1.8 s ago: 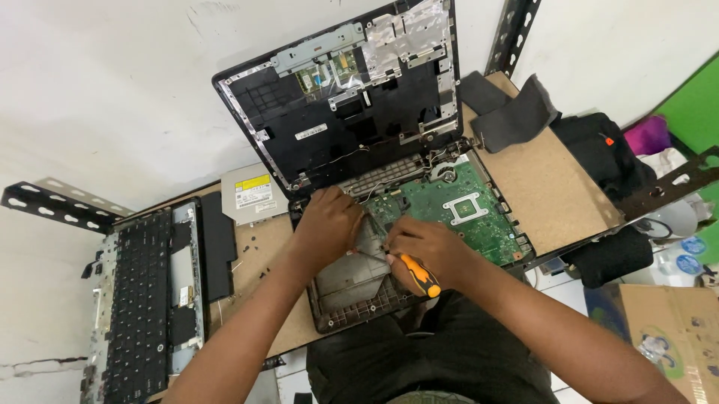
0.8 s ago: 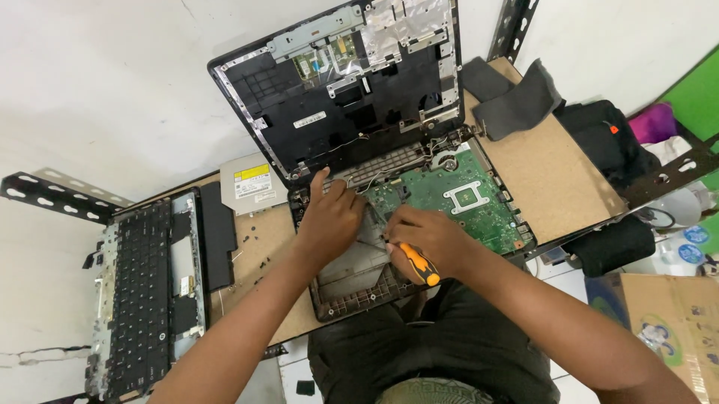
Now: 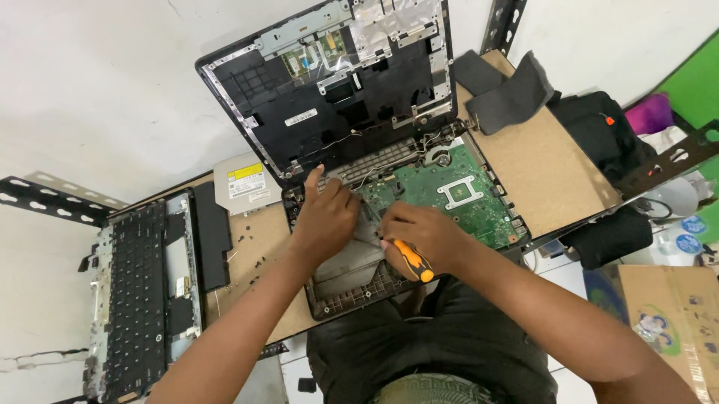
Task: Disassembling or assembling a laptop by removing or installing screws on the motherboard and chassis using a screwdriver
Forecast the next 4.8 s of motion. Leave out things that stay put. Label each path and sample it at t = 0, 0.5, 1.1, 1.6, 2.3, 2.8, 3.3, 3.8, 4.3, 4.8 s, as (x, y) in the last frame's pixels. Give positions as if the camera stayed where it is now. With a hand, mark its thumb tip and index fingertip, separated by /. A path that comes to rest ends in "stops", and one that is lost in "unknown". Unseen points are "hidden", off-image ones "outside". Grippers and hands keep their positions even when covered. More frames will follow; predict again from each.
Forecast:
orange and black screwdriver: (407, 254) (407, 254) (407, 254) (407, 255) (407, 253) (407, 252) (401, 258) (382, 268) (370, 274) (371, 277)
left hand: (353, 199)/(352, 203) (353, 199)/(353, 200) (359, 197)/(356, 198) (356, 196)/(352, 201) (352, 195)/(345, 199) (336, 201)/(336, 195) (357, 242)/(350, 223) (357, 245)/(346, 223) (354, 246)/(347, 225) (359, 248)/(352, 218)
right hand: (383, 241)/(389, 245) (381, 242)/(389, 246) (382, 242)/(390, 245) (384, 241)/(390, 246) (383, 239)/(387, 244) (381, 239)/(389, 245) (370, 253)/(379, 253) (363, 268)/(359, 256) (349, 322)/(355, 246) (352, 302)/(361, 247)

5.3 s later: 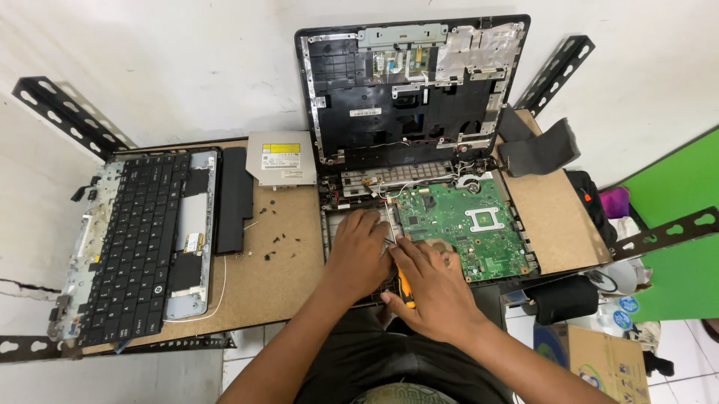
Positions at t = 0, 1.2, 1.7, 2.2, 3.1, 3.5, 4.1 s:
orange and black screwdriver: (402, 278) (403, 284) (406, 279) (406, 284) (410, 286) (411, 283) (437, 298)
left hand: (389, 247)/(386, 223) (385, 245)/(397, 236) (386, 243)/(397, 230) (376, 223)/(386, 213) (373, 204)/(372, 205) (370, 207)/(380, 209) (378, 206)/(384, 209)
right hand: (383, 295)/(393, 248) (381, 298)/(390, 249) (386, 291)/(392, 245) (403, 299)/(393, 266) (413, 297)/(399, 268) (410, 298)/(396, 266) (420, 283)/(416, 278)

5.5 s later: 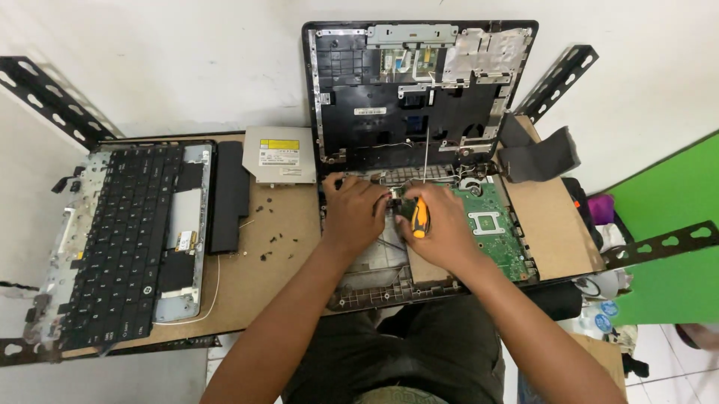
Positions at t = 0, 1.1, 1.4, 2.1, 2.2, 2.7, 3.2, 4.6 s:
orange and black screwdriver: (421, 209) (409, 207) (403, 204) stops
left hand: (386, 195)/(386, 195) (383, 202)/(386, 198) (383, 202)/(383, 198) (372, 189)/(376, 195) (373, 192)/(377, 195) (373, 196)/(381, 198) (378, 196)/(382, 198) (385, 191)/(382, 198)
right hand: (401, 221)/(404, 197) (396, 213)/(394, 196) stops

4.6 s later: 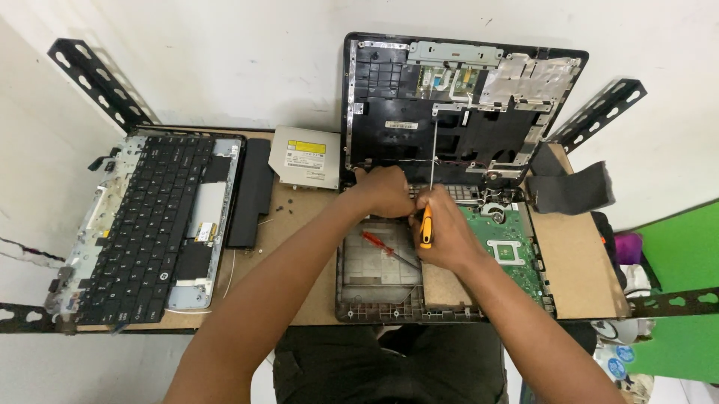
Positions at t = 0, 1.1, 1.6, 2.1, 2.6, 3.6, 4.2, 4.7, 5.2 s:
left hand: (407, 205)/(403, 212) (416, 203)/(401, 209) (424, 203)/(400, 204) (430, 202)/(399, 191) (421, 199)/(400, 191) (411, 205)/(409, 205) (410, 208)/(415, 206) (409, 208)/(395, 210) (406, 219)/(400, 209)

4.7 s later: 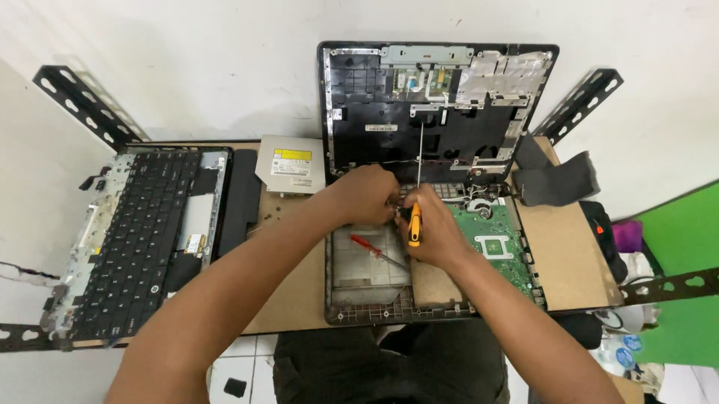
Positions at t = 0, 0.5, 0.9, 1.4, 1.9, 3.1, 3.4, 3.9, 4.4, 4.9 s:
orange and black screwdriver: (415, 215) (422, 222) (464, 204) (482, 199) (474, 200) (458, 178) (433, 162) (417, 158) (425, 161) (421, 152)
left hand: (393, 209)/(380, 212) (392, 220)/(386, 211) (390, 224)/(388, 209) (392, 222)/(382, 211) (392, 222)/(384, 210) (390, 222)/(387, 210) (391, 223)/(387, 211) (388, 219)/(388, 211) (384, 213)/(389, 208) (385, 209)/(390, 202)
right hand: (400, 220)/(406, 205) (399, 217)/(401, 212) (443, 193)/(456, 186) (452, 195)/(457, 200) (444, 192)/(449, 197) (434, 175)/(436, 186) (407, 171)/(414, 155) (398, 161)/(425, 108) (406, 168)/(449, 125) (414, 157)/(428, 116)

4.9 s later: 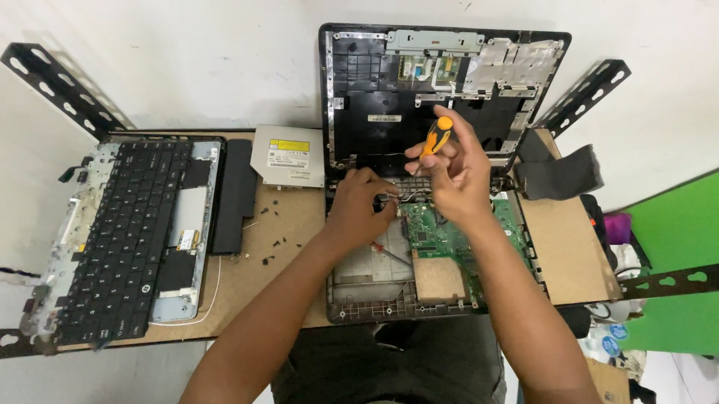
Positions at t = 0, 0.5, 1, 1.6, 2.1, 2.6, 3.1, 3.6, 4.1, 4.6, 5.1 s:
orange and black screwdriver: (433, 145) (420, 154) (425, 156) (422, 160) (425, 161) (421, 160) (412, 157) (408, 163) (411, 166) (404, 167) (414, 163)
left hand: (391, 204)/(397, 197) (403, 200)/(404, 195) stops
right hand: (425, 149)/(442, 106) (421, 160)/(437, 123) (415, 169)/(420, 157) (412, 173)/(431, 166) (416, 169)/(433, 163) (415, 172)/(409, 160) (409, 174)/(420, 150) (408, 176)/(424, 153) (409, 175)/(419, 164) (401, 183)/(410, 174) (411, 178)/(411, 172)

